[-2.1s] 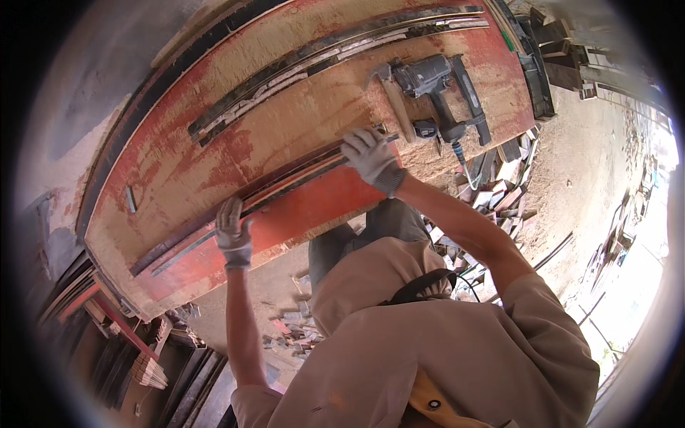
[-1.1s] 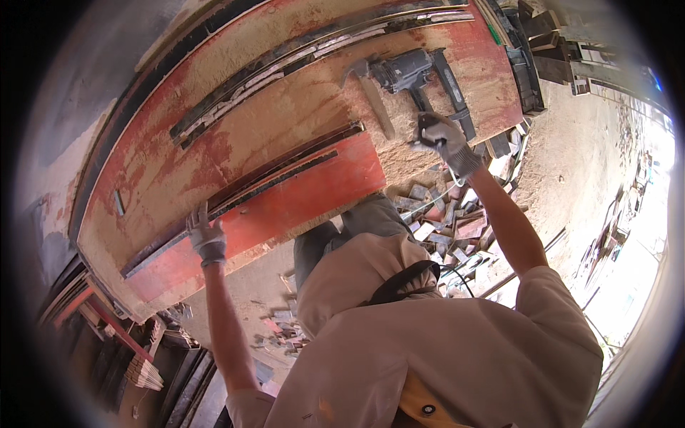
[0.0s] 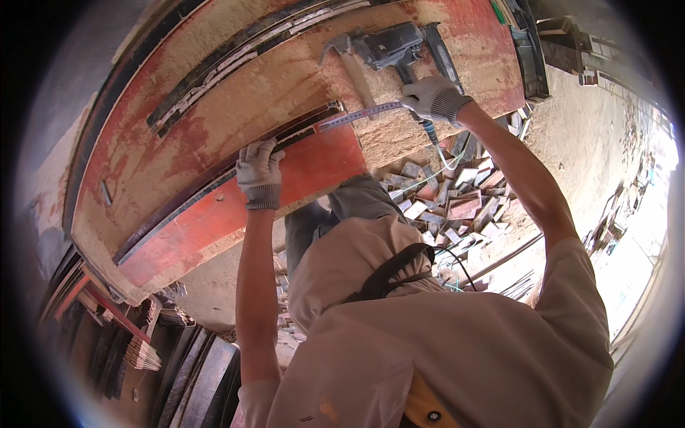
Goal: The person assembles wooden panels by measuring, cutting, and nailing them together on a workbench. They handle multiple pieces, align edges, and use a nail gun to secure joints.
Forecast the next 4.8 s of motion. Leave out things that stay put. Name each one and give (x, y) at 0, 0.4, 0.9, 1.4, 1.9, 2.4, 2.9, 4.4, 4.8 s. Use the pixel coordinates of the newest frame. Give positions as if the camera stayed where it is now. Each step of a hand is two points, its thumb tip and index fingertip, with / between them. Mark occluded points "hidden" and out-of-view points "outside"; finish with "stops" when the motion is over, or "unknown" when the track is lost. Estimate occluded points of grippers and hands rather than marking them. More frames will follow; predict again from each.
thin dark wood strip: (214, 185) (219, 179) (214, 180) (212, 169) (200, 192) (203, 192) (200, 194) (171, 223) (172, 221)
black tape measure: (415, 102) (406, 102) (424, 68) (458, 49) stops
gray pneumatic nail gun: (407, 61) (407, 61) (407, 61) (407, 61) (440, 103) (358, 168) (348, 173) (233, 224) (219, 242)
left hand: (281, 154)/(274, 141) (277, 157)/(270, 143) (277, 157)/(270, 144) (277, 161)/(270, 147) (282, 147)/(275, 145) (283, 141)/(277, 139) (280, 142)/(276, 136) (195, 202)/(187, 195) (196, 203)/(189, 196)
right hand: (402, 100)/(413, 101) (393, 101)/(405, 102) (406, 72)/(416, 60) (430, 55)/(456, 41) (434, 94)/(431, 109) (357, 170)/(349, 167) (342, 173)/(364, 181) (238, 225)/(241, 232) (222, 235)/(223, 240)

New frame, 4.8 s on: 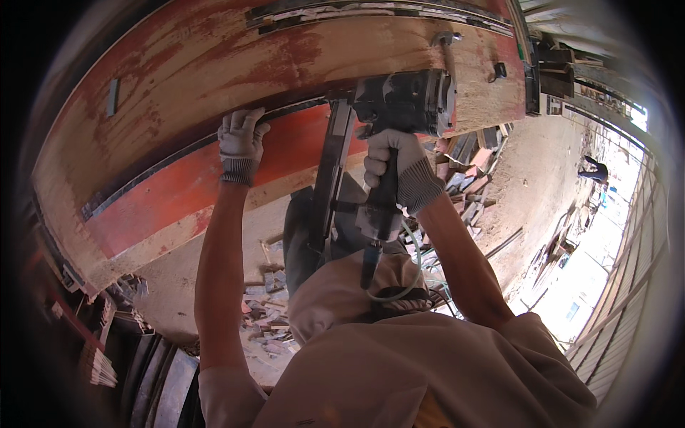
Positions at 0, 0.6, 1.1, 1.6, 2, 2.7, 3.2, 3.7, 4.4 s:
thin dark wood strip: (268, 116) (235, 128) (162, 170) (156, 173) (150, 178) (109, 211) (101, 220) (113, 209) (270, 117)
gray pneumatic nail gun: (385, 137) (327, 142) (221, 188) (212, 193) (185, 203) (131, 236) (116, 249) (110, 246) (480, 142)
left hand: (265, 126)/(262, 113) (211, 148)/(209, 136) (151, 180)/(150, 172) (150, 179)/(151, 170) (151, 180)/(150, 173) (114, 209)/(112, 203) (109, 213)/(106, 207) (100, 213)/(93, 203) (227, 149)/(217, 124)
right hand: (371, 137)/(373, 143) (313, 151)/(315, 155) (219, 192)/(226, 196) (215, 190)/(222, 201) (187, 205)/(194, 215) (135, 238)/(136, 240) (122, 248)/(122, 257) (115, 251)/(117, 248) (472, 149)/(477, 152)

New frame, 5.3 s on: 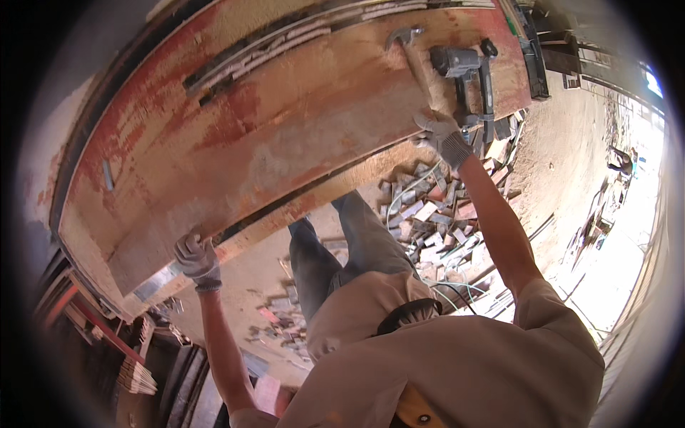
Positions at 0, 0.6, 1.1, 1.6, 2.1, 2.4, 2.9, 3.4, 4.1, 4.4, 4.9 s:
red-faced plywood board: (284, 158) (274, 157) (275, 156) (264, 144) stops
claw hammer with wooden handle: (413, 64) (413, 64) (413, 64) (420, 68) (425, 51) (425, 126) (412, 140) (357, 177) (202, 243) (212, 252) (261, 230)
left hand: (203, 236)/(193, 228) (367, 186)/(352, 150) (314, 203)/(296, 178) (377, 173)/(370, 139) (372, 171)/(373, 137) (372, 170)/(372, 139) (340, 186)/(328, 157) (238, 238)/(219, 223) (204, 261)/(181, 251) stops
right hand: (414, 113)/(412, 113) (431, 89)/(437, 86) (384, 135)/(413, 124) (402, 54)/(410, 45) (412, 40)/(412, 35) (426, 143)/(420, 129) (402, 156)/(395, 134) (360, 189)/(355, 166) (215, 262)/(205, 249) (221, 265)/(209, 241) (257, 240)/(249, 220)

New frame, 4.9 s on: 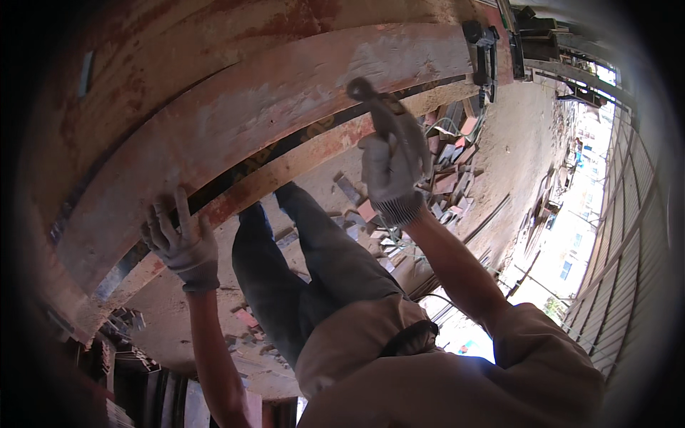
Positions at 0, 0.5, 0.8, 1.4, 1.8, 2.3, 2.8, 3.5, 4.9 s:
red-faced plywood board: (246, 112) (246, 112) (246, 112) (246, 112) (246, 112) (246, 112) (246, 112) (246, 112) (243, 144)
claw hammer with wooden handle: (380, 109) (191, 217) (177, 225) (135, 263) (152, 263) (271, 161) (268, 171) (402, 100) (460, 38)
left hand: (198, 211)/(179, 186) (171, 245)/(153, 222) (158, 259)/(135, 237) (117, 289)/(93, 277) (119, 293)/(94, 284) (172, 246)/(147, 219) (207, 218)/(201, 183) (200, 222)/(193, 184) (240, 197)/(210, 171)
right hand: (359, 131)/(353, 102) (213, 229)/(209, 195) (190, 232)/(186, 201) (151, 275)/(147, 250) (172, 268)/(168, 252) (271, 176)/(265, 149) (284, 196)/(278, 178) (393, 119)/(392, 101) (475, 95)/(473, 83)

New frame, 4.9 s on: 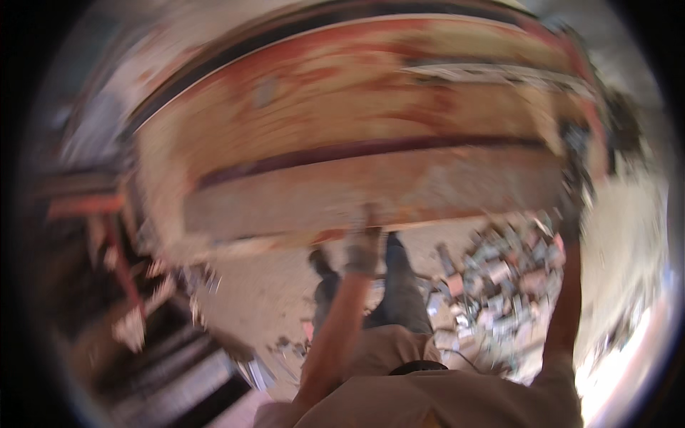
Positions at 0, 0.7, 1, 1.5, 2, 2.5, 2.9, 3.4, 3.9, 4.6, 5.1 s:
red-faced plywood board: (380, 190) (265, 202) (230, 208) (157, 163) (127, 169) hidden hidden hidden hidden hidden hidden
claw hammer with wooden handle: (551, 137) (276, 316) (102, 272) (91, 253) (188, 315) (224, 356) (256, 370) (403, 355) (547, 149) (545, 126) (545, 126)
black plywood board with lettering: (366, 211) (366, 211) (366, 211) (366, 211) (366, 211) (366, 211) (382, 149) (387, 148) (392, 182) (421, 188) (423, 187)
thin pale wood strip with dark patches: hidden hidden hidden hidden hidden (515, 79) (515, 79) (515, 79) (515, 79) (512, 94) (556, 109)
left hand: (368, 224)/(354, 200) (158, 308)/(159, 302) (133, 287)/(134, 281) (102, 237)/(102, 236) (95, 201)/(95, 199) (143, 233)/(145, 238) (240, 222)/(253, 234) (268, 179)/(282, 180) (433, 178)/(432, 191) (484, 180)/(469, 180) (521, 118)/(516, 103)
right hand: (558, 191)/(560, 180) (244, 287)/(242, 271) (114, 288)/(114, 276) (86, 249)/(82, 234) (180, 305)/(182, 307) (219, 349)/(217, 349) (250, 368)/(251, 369) (391, 352)/(401, 349) (548, 162)/(550, 143) (548, 103)/(547, 98) (562, 128)/(566, 114)

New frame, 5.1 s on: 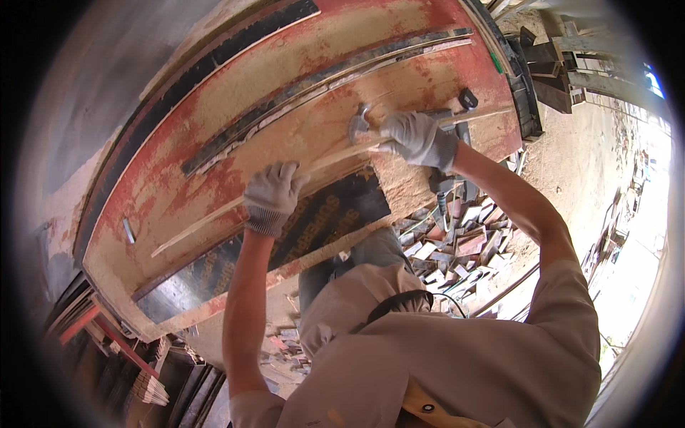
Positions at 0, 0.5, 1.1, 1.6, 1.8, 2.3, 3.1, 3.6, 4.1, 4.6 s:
black tape measure: (468, 100) (468, 100) (468, 100) (464, 94) (468, 81) (413, 210) (419, 154) (423, 145) (445, 94) (444, 95)
gray pneumatic nail gun: (447, 155) (447, 155) (447, 155) (447, 155) (447, 155) (447, 155) (447, 155) (447, 155) (447, 155) (446, 139)
thin pale wood strip with dark patches: (332, 158) (236, 245) (249, 235) (261, 229) (261, 229) (261, 229) (263, 225) (258, 229) (253, 231) (249, 236)
left hand: (303, 178)/(291, 164) (217, 261)/(204, 250) (216, 254)/(208, 244) (257, 245)/(246, 233) (325, 215)/(315, 199) (374, 223)/(371, 224) (299, 213)/(294, 198) (299, 213)/(298, 199) stops
right hand: (386, 147)/(386, 128) (346, 192)/(334, 178) (342, 187)/(334, 173) (455, 96)/(468, 84) (452, 91)/(459, 74) (407, 219)/(404, 209) (409, 158)/(417, 155) (411, 147)/(422, 144) (438, 92)/(456, 85) (436, 143)/(442, 144)

